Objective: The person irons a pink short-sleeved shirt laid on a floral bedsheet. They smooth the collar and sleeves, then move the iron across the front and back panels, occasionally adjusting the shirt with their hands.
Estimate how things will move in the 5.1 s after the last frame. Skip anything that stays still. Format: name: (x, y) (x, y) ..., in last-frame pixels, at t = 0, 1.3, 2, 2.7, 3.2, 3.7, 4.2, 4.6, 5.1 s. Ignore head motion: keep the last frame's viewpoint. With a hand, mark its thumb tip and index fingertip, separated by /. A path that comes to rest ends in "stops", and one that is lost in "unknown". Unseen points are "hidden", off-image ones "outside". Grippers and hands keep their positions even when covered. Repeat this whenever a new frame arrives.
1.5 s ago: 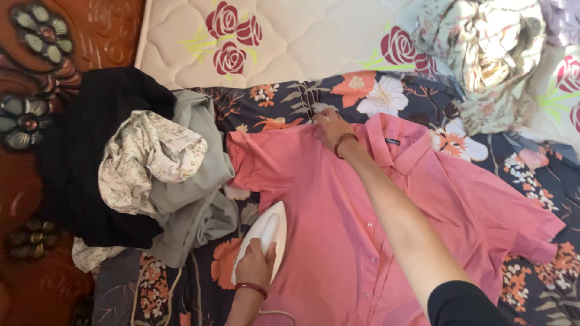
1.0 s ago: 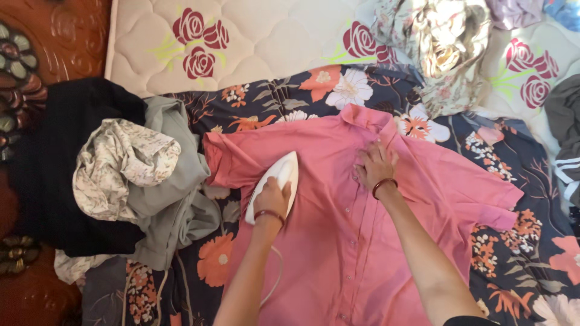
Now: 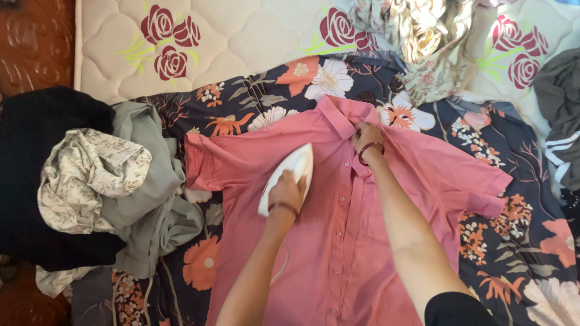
white electric iron: (288, 181) (317, 212) (307, 218) (304, 228) (305, 266) (289, 282) (336, 307) (281, 324) outside
pink short-sleeved shirt: (343, 226) (343, 226) (339, 224) (343, 250) stops
left hand: (304, 177)/(289, 176) (338, 215)/(324, 210) (324, 224)/(308, 216) (324, 237)/(313, 225) (322, 272)/(309, 258) (302, 288)/(292, 269) (349, 319)/(338, 299) outside/(281, 314) outside
right hand: (356, 135)/(357, 130) (356, 136)/(353, 134) (353, 138)/(353, 135) (427, 243)/(443, 226) (421, 322)/(438, 303) outside outside outside outside

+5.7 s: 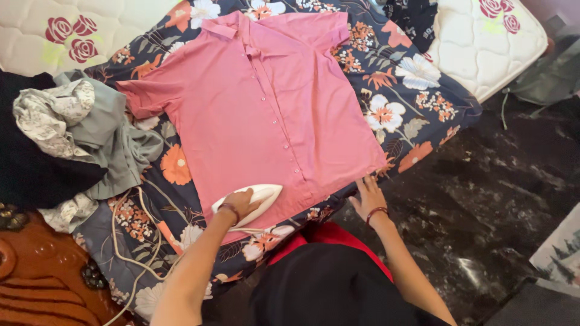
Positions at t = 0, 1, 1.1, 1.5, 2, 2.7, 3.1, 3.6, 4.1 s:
white electric iron: (248, 203) (250, 219) (255, 216) (298, 185) (283, 240) (336, 170) (324, 152) (344, 140) (377, 180)
left hand: (261, 201)/(251, 194) (261, 214)/(248, 209) (267, 210)/(254, 205) (313, 181)/(300, 175) (295, 236)/(280, 229) (342, 167)/(326, 163) (336, 140)/(320, 141) (357, 130)/(342, 131) (395, 183)/(379, 181)
right hand: (352, 198)/(359, 179) (374, 212)/(381, 193) (375, 212)/(382, 193) (384, 218)/(392, 198) (383, 215)/(387, 196) (378, 194)/(380, 187) (399, 202)/(402, 199) (419, 177)/(420, 173) (424, 172)/(423, 167)

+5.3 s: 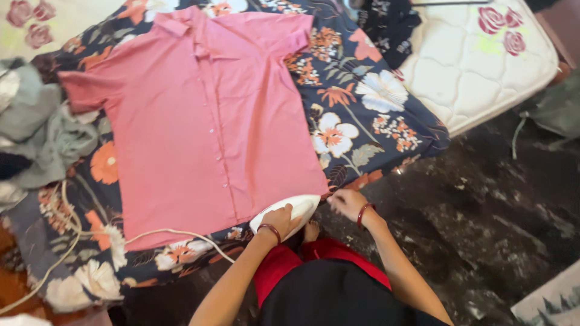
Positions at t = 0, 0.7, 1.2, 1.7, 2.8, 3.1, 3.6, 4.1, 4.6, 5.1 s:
white electric iron: (285, 216) (81, 255) (26, 218) (54, 212) outside outside outside outside outside outside
left hand: (301, 216)/(289, 210) (104, 243)/(93, 243) (75, 227)/(53, 217) (86, 223)/(74, 213) (42, 226)/(27, 238) (45, 219)/(24, 231) (33, 226)/(27, 239) outside (11, 225)/(22, 247) (151, 141)/(149, 142)
right hand: (330, 200)/(332, 203) (234, 238)/(234, 230) (181, 233)/(186, 220) (177, 238)/(186, 225) (168, 235)/(176, 222) (170, 237)/(179, 224) (190, 235)/(195, 223) (197, 222)/(205, 209) (221, 204)/(226, 195) (239, 131)/(244, 133)

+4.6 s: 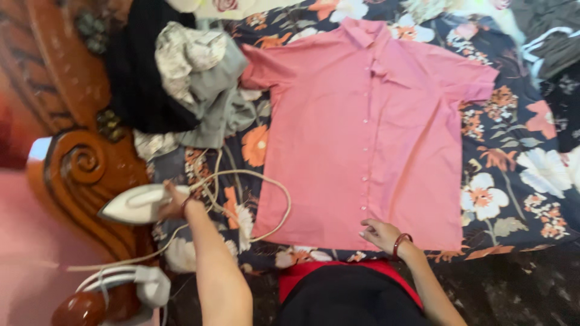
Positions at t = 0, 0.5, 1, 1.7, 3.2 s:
white electric iron: (140, 204) (154, 201) hidden hidden hidden
pink short-sleeved shirt: (367, 136) (367, 136) (363, 126) (366, 121) (363, 127)
left hand: (166, 181)/(164, 203) (306, 147)/(303, 146) (360, 87)/(359, 83) stops
right hand: (363, 234)/(363, 224) (386, 166)/(386, 167) (382, 71)/(384, 68) (391, 37)/(395, 30) (366, 92)/(365, 91)

